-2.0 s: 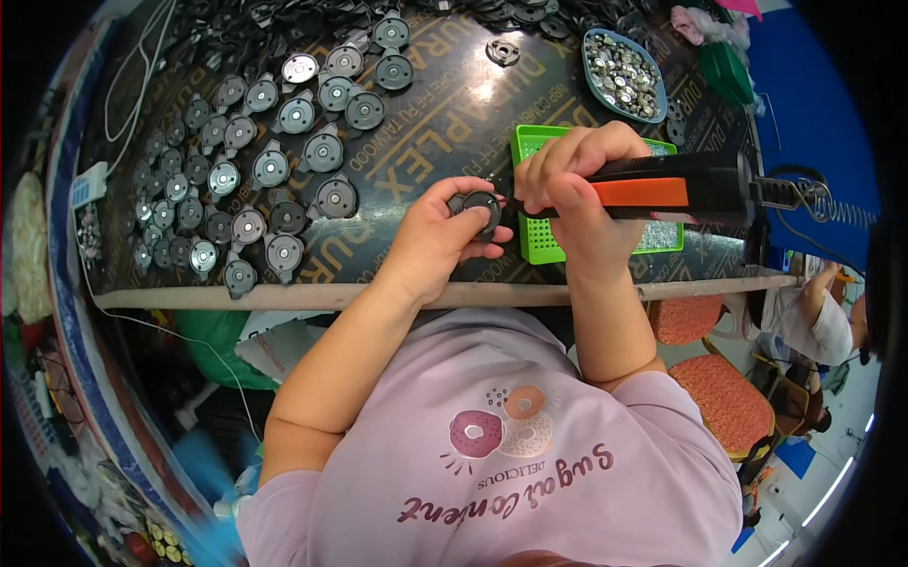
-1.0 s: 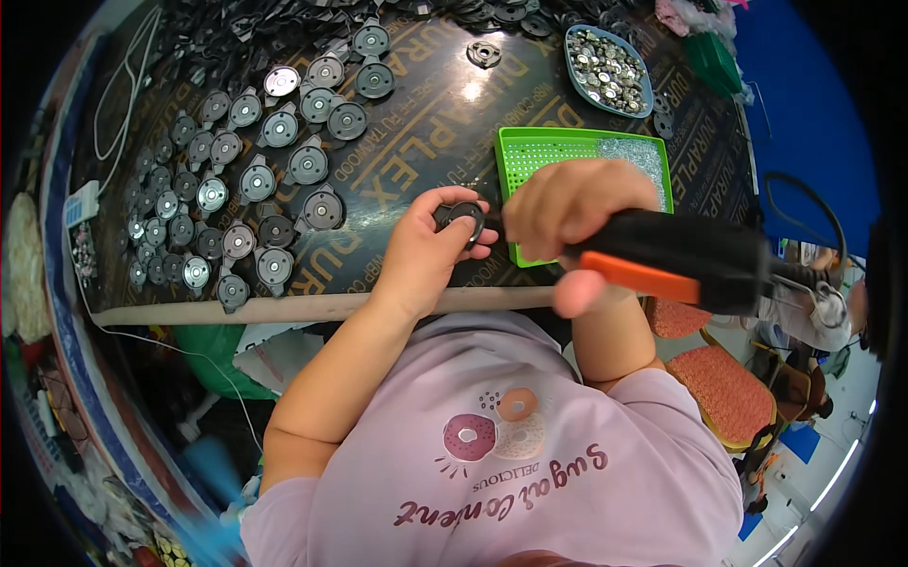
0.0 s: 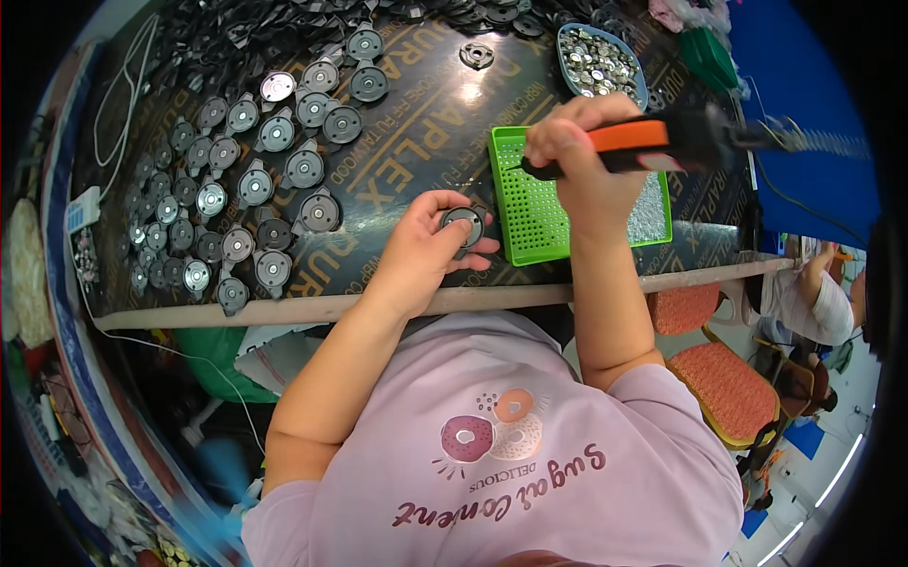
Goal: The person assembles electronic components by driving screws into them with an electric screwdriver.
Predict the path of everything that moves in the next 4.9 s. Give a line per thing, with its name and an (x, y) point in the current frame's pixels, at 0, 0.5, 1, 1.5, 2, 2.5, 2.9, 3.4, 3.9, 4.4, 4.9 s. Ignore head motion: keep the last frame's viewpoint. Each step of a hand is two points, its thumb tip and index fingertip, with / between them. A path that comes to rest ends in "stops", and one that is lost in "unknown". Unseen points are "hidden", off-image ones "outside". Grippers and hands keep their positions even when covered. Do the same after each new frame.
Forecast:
black and orange electric screwdriver: (631, 146) (631, 191) (619, 196) (606, 225) (609, 208) (636, 141) (618, 137) (619, 139) (666, 172) (614, 198) (590, 200)
round black plastic component: (461, 227) (465, 228) (466, 227) (466, 229) (466, 228) (377, 345) hidden hidden hidden hidden hidden
round black plastic component: (319, 213) (319, 213) (319, 213) (319, 213) (319, 213) (319, 213) (319, 213) (325, 215) (406, 226) (461, 228) (461, 231)
left hand: (468, 220)/(471, 204) (473, 221)/(479, 201) (474, 220)/(478, 202) (472, 220)/(476, 201) (473, 220)/(478, 202) (384, 349)/(403, 341) (329, 380)/(329, 361) (328, 224)/(314, 198) (409, 229)/(406, 206) (468, 224)/(466, 194) (468, 226)/(470, 197)
right hand: (537, 128)/(579, 123) (526, 193)/(572, 171) (503, 200)/(552, 184) (497, 233)/(542, 204) (490, 208)/(539, 191) (552, 119)/(582, 125) (533, 120)/(564, 121) (538, 119)/(569, 122) (612, 137)/(633, 143) (489, 204)/(542, 182) (467, 210)/(517, 189)

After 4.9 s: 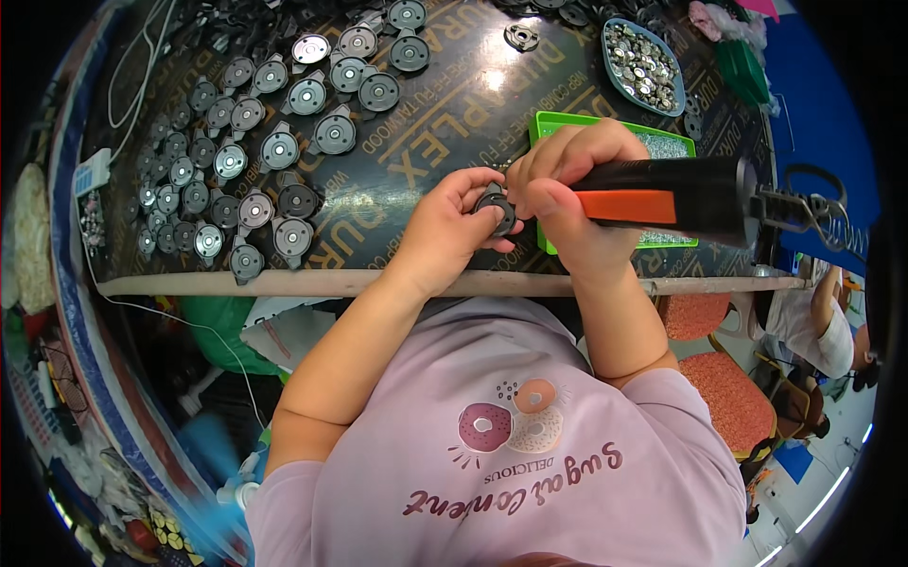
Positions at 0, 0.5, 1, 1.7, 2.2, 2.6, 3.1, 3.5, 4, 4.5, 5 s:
black and orange electric screwdriver: (641, 196) (641, 194) (688, 137) (693, 148) (676, 192) (648, 201) (643, 199) (682, 151) (669, 143) (682, 196) (655, 195)
right hand: (517, 190)/(568, 174) (513, 182)/(564, 172) (602, 112)/(636, 117) (624, 109)/(651, 115) (561, 176)/(611, 164) (530, 182)/(578, 175) (533, 192)/(579, 175) (595, 119)/(635, 122) (583, 111)/(617, 120) (574, 180)/(622, 169) (531, 188)/(585, 176)

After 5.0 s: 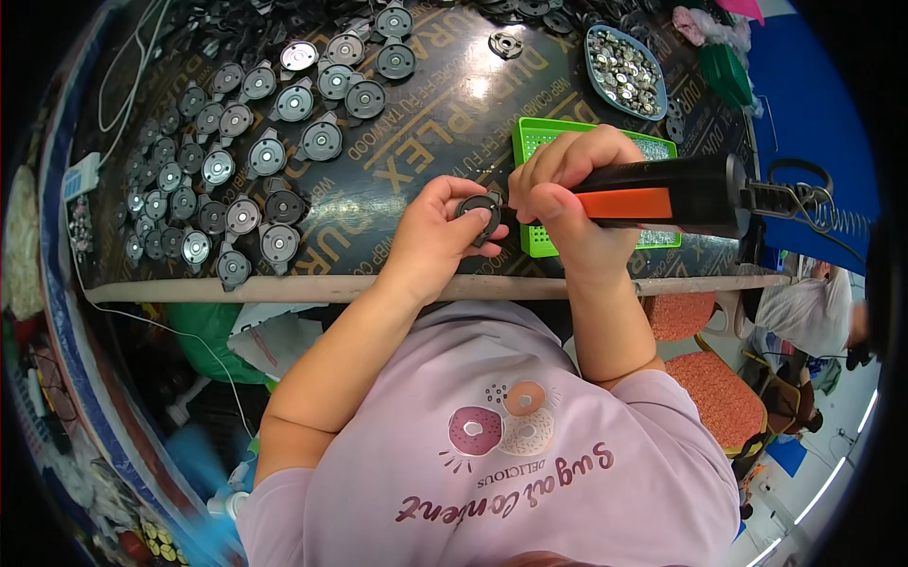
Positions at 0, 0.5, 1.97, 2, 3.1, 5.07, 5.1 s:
black and orange electric screwdriver: (636, 196) (620, 199) (683, 176) (687, 179) (624, 211) (655, 168) (657, 169)
round black plastic component: (322, 140) (322, 140) (322, 140) (322, 140) (474, 221) (488, 217) (489, 217)
left hand: (487, 211)/(483, 193) (484, 212)/(482, 196) (319, 146)/(297, 122) (321, 146)/(299, 123) (479, 214)/(481, 190) (487, 211)/(487, 197) (488, 211)/(489, 197)
right hand: (514, 191)/(566, 179) (503, 186)/(548, 182) (609, 138)/(640, 142) (620, 139)/(648, 145) (497, 207)/(553, 187) (573, 142)/(612, 139) (577, 142)/(615, 140)

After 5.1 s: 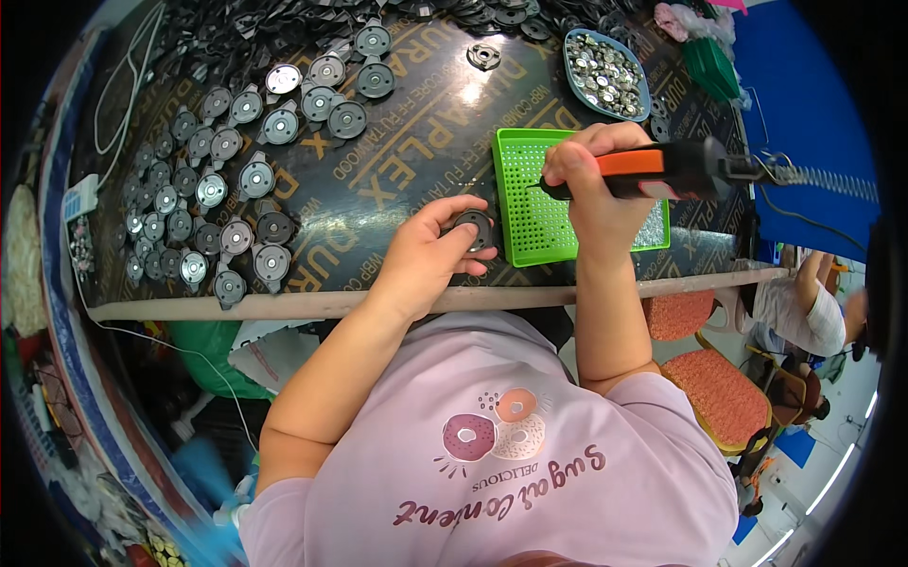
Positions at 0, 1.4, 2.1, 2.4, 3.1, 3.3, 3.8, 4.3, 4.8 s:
black and orange electric screwdriver: (636, 172) (602, 231) (633, 146) (630, 146) (639, 191) (621, 192) (612, 196) (594, 217) (637, 230)
right hand: (552, 151)/(591, 145) (483, 226)/(534, 197) (548, 121)/(579, 126) (547, 123)/(577, 125) (563, 172)/(597, 166) (529, 184)/(569, 172) (507, 195)/(550, 179) (479, 202)/(525, 198) (563, 265)/(591, 201)

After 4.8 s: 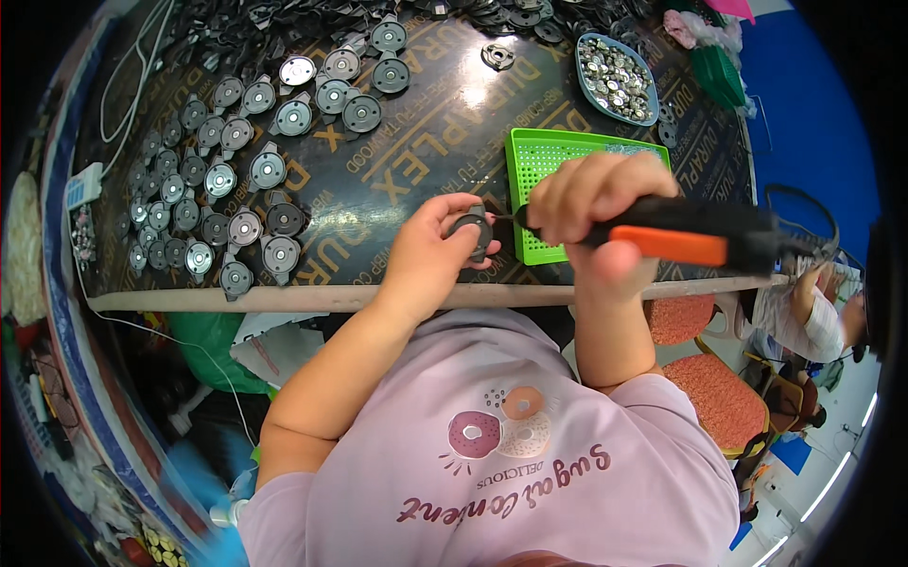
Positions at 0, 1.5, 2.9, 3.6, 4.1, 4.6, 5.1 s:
black and orange electric screwdriver: (655, 231) (636, 146) (612, 218) (638, 136) (635, 139) (664, 172) (632, 179)
round black plastic component: (362, 113) (390, 136) (479, 230) (483, 231) (484, 216) stops
left hand: (477, 227)/(480, 204) (393, 151)/(398, 122) (490, 228)/(488, 208) (487, 227)/(479, 205) (486, 211)/(490, 194) stops
right hand: (585, 262)/(611, 202) (555, 124)/(593, 123) (498, 204)/(547, 194) (571, 110)/(595, 114) (571, 114)/(593, 119) (597, 143)/(622, 148) (528, 173)/(574, 159)

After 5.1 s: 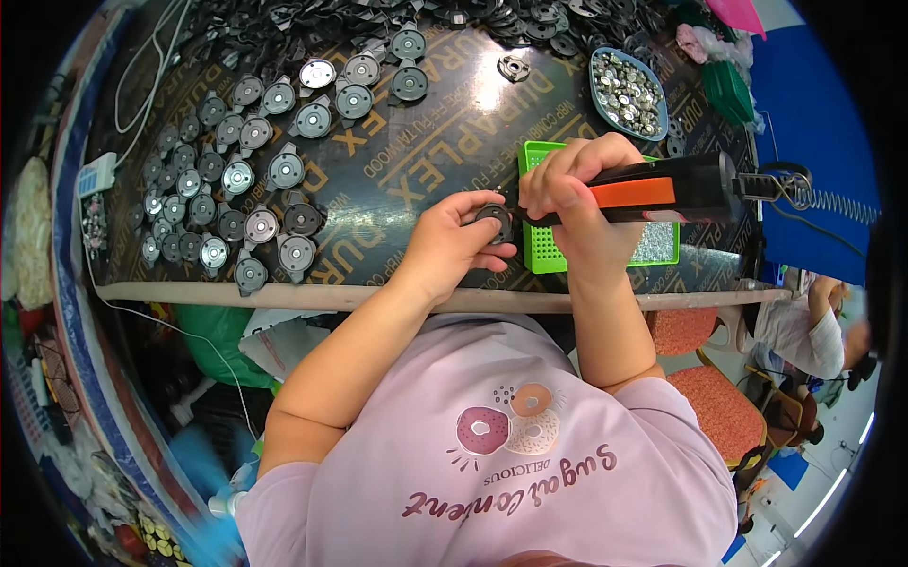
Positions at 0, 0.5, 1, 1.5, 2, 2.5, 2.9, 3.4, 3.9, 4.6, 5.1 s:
black and orange electric screwdriver: (634, 194) (627, 195) (627, 204) (631, 209) (619, 223) (615, 234) (678, 204) (647, 151) (668, 165) (627, 203) (611, 209)
right hand: (536, 186)/(580, 174) (522, 185)/(567, 175) (526, 195)/(568, 183) (532, 200)/(573, 188) (512, 211)/(556, 197) (516, 206)/(555, 202) (621, 168)/(635, 167) (582, 124)/(604, 128) (611, 129)/(636, 132) (527, 196)/(569, 187) (515, 196)/(552, 193)

